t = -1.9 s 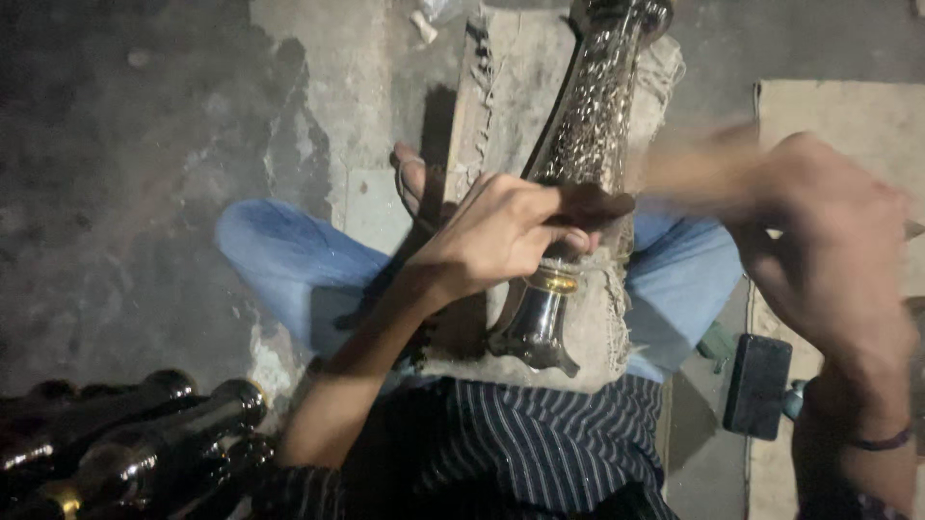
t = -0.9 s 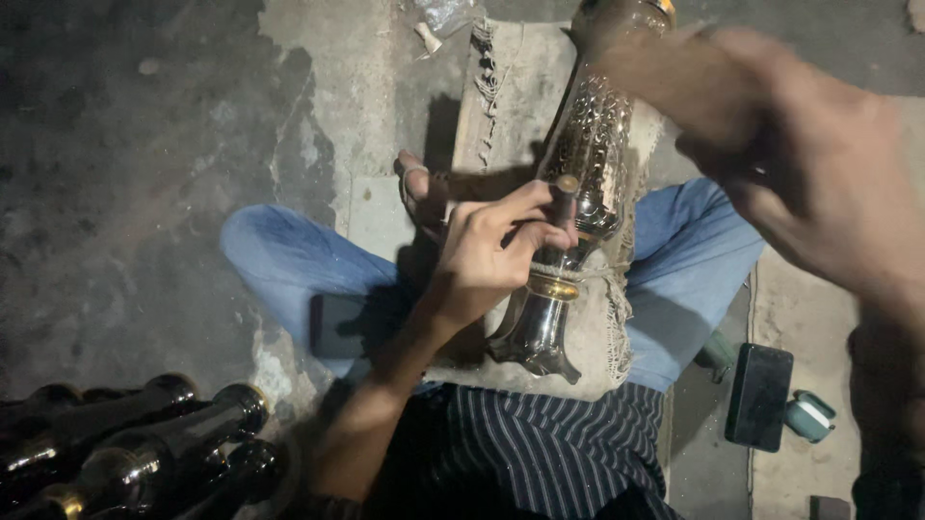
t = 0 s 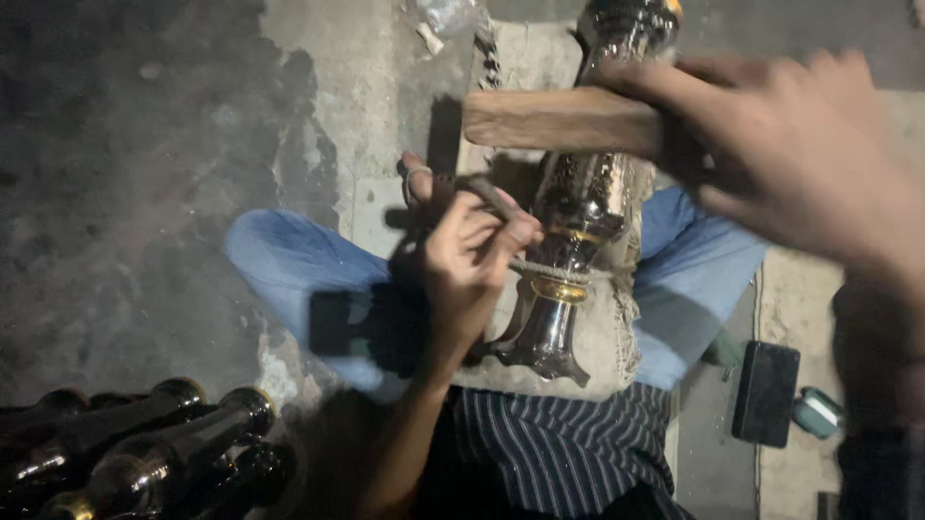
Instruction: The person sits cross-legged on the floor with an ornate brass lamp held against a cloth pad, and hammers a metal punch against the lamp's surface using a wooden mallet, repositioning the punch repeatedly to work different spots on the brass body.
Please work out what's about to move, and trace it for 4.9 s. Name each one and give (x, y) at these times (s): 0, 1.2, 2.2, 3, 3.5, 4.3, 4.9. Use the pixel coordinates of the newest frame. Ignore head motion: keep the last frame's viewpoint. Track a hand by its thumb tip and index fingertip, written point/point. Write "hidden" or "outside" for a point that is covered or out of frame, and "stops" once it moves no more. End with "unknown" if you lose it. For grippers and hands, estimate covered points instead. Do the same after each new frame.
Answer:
wooden mallet stick: (636, 127) (804, 257) (767, 263) (783, 252) (745, 247) (739, 216) (718, 282)
metal punch: (502, 207) (653, 251) (657, 247) (675, 238) (668, 223) (628, 222) (560, 245)
left hand: (523, 224)/(514, 205) (605, 241)/(662, 237) (600, 230)/(692, 218) (628, 227)/(678, 212) (619, 238)/(652, 209) (597, 247)/(638, 212) (577, 244)/(583, 220)
right hand: (678, 176)/(629, 87) (732, 274)/(784, 240) (689, 288)/(752, 238) (689, 276)/(745, 232) (725, 261)/(757, 183) (753, 247)/(758, 166) (689, 326)/(694, 255)

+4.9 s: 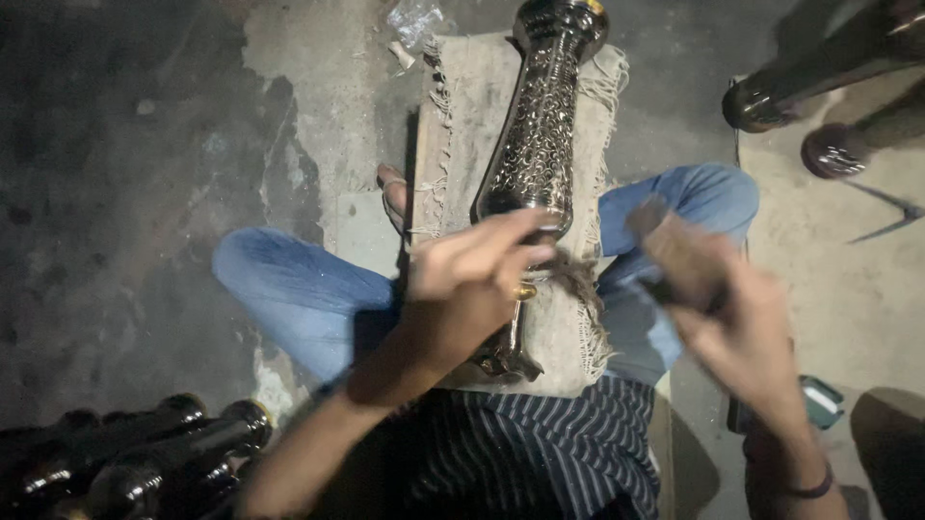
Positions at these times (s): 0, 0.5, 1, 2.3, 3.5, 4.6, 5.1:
wooden mallet stick: (694, 272) (542, 403) (690, 309) (727, 186) (822, 215) (716, 176) (697, 108)
metal punch: (526, 245) (476, 265) (455, 215) (556, 219) (598, 211) (514, 214) (510, 213)
left hand: (539, 242)/(543, 219) (503, 276)/(490, 260) (485, 233)/(477, 211) (541, 232)/(557, 212) (555, 218)/(610, 189) (518, 225)/(522, 208) (513, 221)/(514, 216)
right hand: (670, 318)/(667, 247) (559, 404)/(509, 367) (644, 322)/(667, 294) (718, 221)/(692, 150) (748, 237)/(824, 171) (724, 214)/(681, 113) (682, 173)/(653, 83)

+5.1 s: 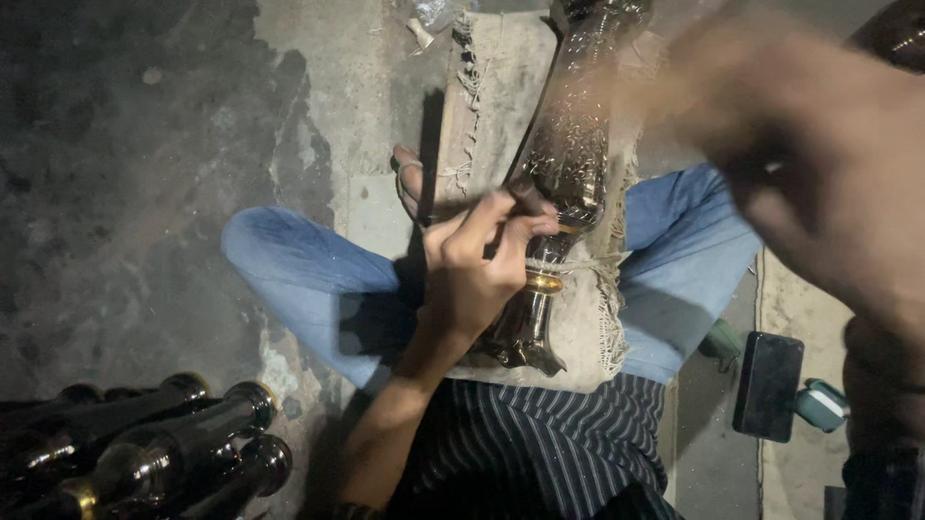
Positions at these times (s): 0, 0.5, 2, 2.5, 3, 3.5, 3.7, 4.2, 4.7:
wooden mallet stick: (737, 101) (704, 131) (641, 109) (642, 88) (620, 113) (651, 112) (672, 94) (664, 85) (609, 103)
metal punch: (532, 202) (571, 199) (532, 199) (511, 195) (527, 200) (540, 197) (535, 189) (533, 195) (523, 186)
left hand: (534, 211)/(535, 205) (547, 220)/(562, 206) (533, 202)/(531, 191) (522, 208)/(521, 200) (528, 203)/(529, 204) (534, 199)/(546, 194) (537, 199)/(549, 187) (532, 206)/(541, 213) (526, 198)/(533, 186)
right hand: (714, 169)/(694, 72) (721, 178)/(669, 90) (670, 103)/(600, 49) (654, 114)/(596, 38) (651, 108)/(563, 53) (647, 115)/(587, 45) (681, 133)/(644, 61) (692, 126)/(600, 91) (618, 92)/(522, 55)

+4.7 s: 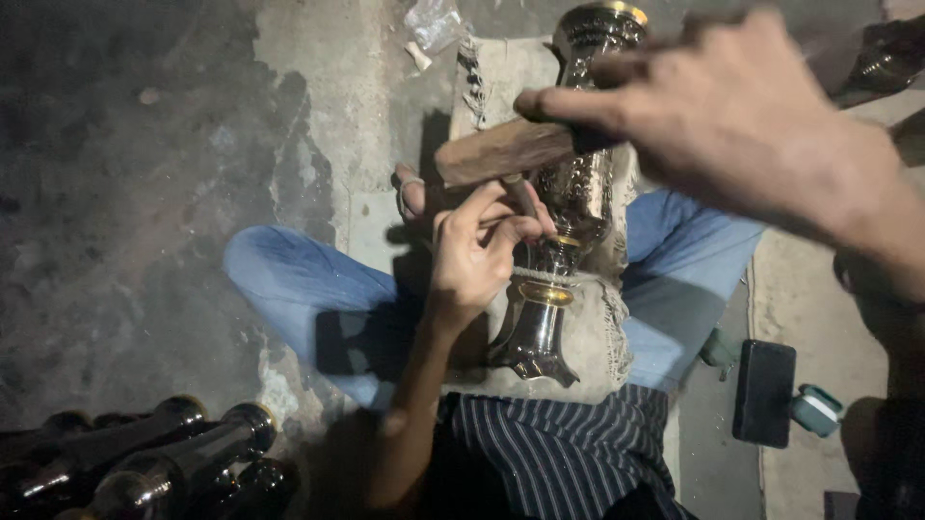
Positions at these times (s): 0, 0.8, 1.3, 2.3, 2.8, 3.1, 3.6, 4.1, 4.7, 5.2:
wooden mallet stick: (607, 123) (534, 95) (582, 113) (594, 366) (596, 319) (606, 306) (610, 295) (600, 303) (544, 384) (548, 383)
metal punch: (525, 202) (492, 210) (489, 223) (385, 300) (401, 260) (410, 258) (420, 252) (397, 262) (455, 247) (443, 229)
ornate engraved brass lamp: (574, 194) (574, 194) (574, 194) (574, 194) (574, 194) (574, 194) (574, 194) (574, 194) (561, 140) (553, 151)
left hand: (527, 214)/(534, 201) (508, 215)/(497, 205) (499, 228)/(486, 222) (395, 298)/(378, 293) (409, 257)/(394, 252) (415, 250)/(402, 244) (427, 232)/(414, 226) (404, 246)/(391, 239) (460, 253)/(438, 237) (462, 232)/(442, 221)
right hand: (615, 112)/(524, 77) (550, 100)/(470, 75) (553, 118)/(468, 101) (565, 385)/(597, 346) (567, 345)/(606, 316) (571, 340)/(605, 299) (558, 331)/(591, 263) (559, 345)/(581, 272) (567, 400)/(558, 360) (551, 385)/(532, 350)

